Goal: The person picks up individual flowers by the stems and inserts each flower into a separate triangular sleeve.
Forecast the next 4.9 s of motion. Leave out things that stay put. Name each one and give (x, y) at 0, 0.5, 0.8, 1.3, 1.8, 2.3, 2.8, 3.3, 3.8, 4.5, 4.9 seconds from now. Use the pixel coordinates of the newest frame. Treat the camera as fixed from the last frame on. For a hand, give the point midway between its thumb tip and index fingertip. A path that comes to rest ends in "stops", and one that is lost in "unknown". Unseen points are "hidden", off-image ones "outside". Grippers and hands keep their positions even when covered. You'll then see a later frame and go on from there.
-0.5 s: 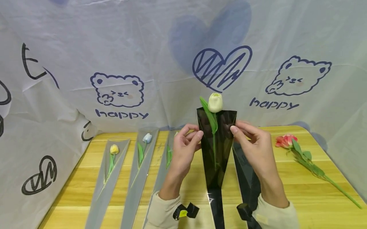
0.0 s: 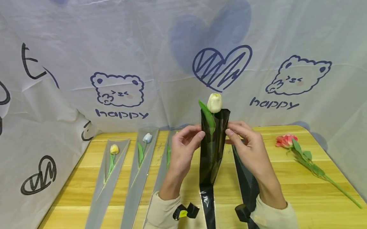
white tulip: (212, 124) (210, 124) (206, 125) (209, 127) (212, 125) (208, 124) (204, 125) (211, 126) (209, 130) (207, 128) (207, 125)
black triangular sleeve: (209, 164) (216, 166) (210, 180) (212, 171) (221, 142) (217, 168) hidden hidden hidden hidden hidden
left hand: (202, 131) (198, 130) (195, 130) (197, 131) (193, 127) (193, 129) (194, 126) (195, 128) (192, 127) (186, 121) (186, 117)
right hand: (222, 128) (223, 128) (217, 134) (218, 132) (225, 126) (221, 131) (219, 129) (223, 126) (222, 122) (219, 133) (219, 128)

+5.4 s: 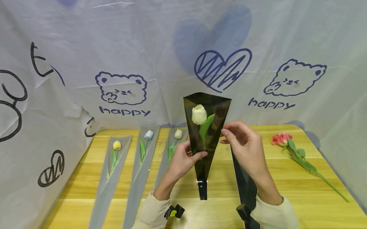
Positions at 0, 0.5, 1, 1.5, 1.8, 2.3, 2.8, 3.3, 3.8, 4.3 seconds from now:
white tulip: (203, 131) (199, 130) (205, 145) (210, 148) (207, 141) stops
black triangular sleeve: (204, 145) (200, 165) (203, 176) (202, 175) (198, 182) stops
black triangular sleeve: (245, 182) (245, 182) (245, 182) (245, 182) (245, 182) (247, 179) (228, 180) (221, 174) (220, 177) (213, 170)
pink rose: (302, 160) (302, 160) (302, 160) (302, 160) (302, 160) (306, 162) (298, 151) (289, 139) (280, 126) (280, 120)
left hand: (204, 147) (199, 154) (198, 162) (198, 155) (221, 154) (234, 155) (229, 155) (215, 150) (215, 150) (210, 145)
right hand: (220, 129) (276, 126) (302, 138) (312, 147) (313, 153) (300, 156) unknown

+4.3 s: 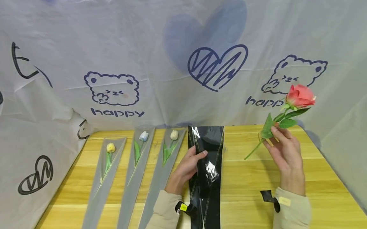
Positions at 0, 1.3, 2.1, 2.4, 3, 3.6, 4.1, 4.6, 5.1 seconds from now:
black triangular sleeve: (206, 175) (206, 179) (207, 180) (207, 180) (207, 178) (205, 178) (203, 178) (199, 178) (200, 180)
pink rose: (277, 122) (269, 118) (268, 116) (274, 115) (246, 122) (230, 128) (226, 137) stops
left hand: (206, 146) (206, 154) (212, 153) (212, 152) (212, 151) (211, 146) (211, 147) (210, 146) (212, 150)
right hand: (266, 127) (265, 121) (266, 118) (269, 116) (239, 123) (224, 132) (225, 137) (226, 135) (233, 126)

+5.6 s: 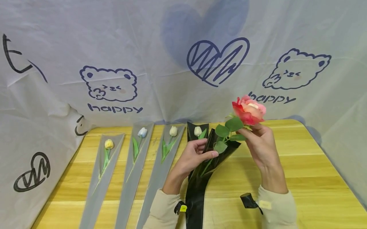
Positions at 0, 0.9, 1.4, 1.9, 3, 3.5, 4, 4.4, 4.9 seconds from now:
pink rose: (228, 136) (226, 140) (232, 141) (230, 145) (219, 132) (221, 129) (228, 136) (223, 139) (223, 145)
left hand: (210, 144) (213, 144) (217, 150) (219, 152) (212, 141) (213, 140) (216, 144) (216, 143) (219, 144)
right hand: (233, 123) (232, 131) (237, 134) (235, 140) (230, 130) (237, 121) (244, 117) (239, 122) (239, 132)

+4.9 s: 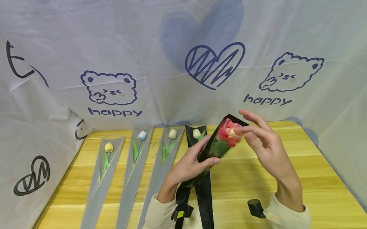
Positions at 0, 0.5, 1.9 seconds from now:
black triangular sleeve: (200, 174) (206, 155) (244, 175)
pink rose: (221, 146) (222, 148) (238, 154)
left hand: (217, 145) (218, 146) (228, 141)
right hand: (236, 133) (234, 139) (313, 118)

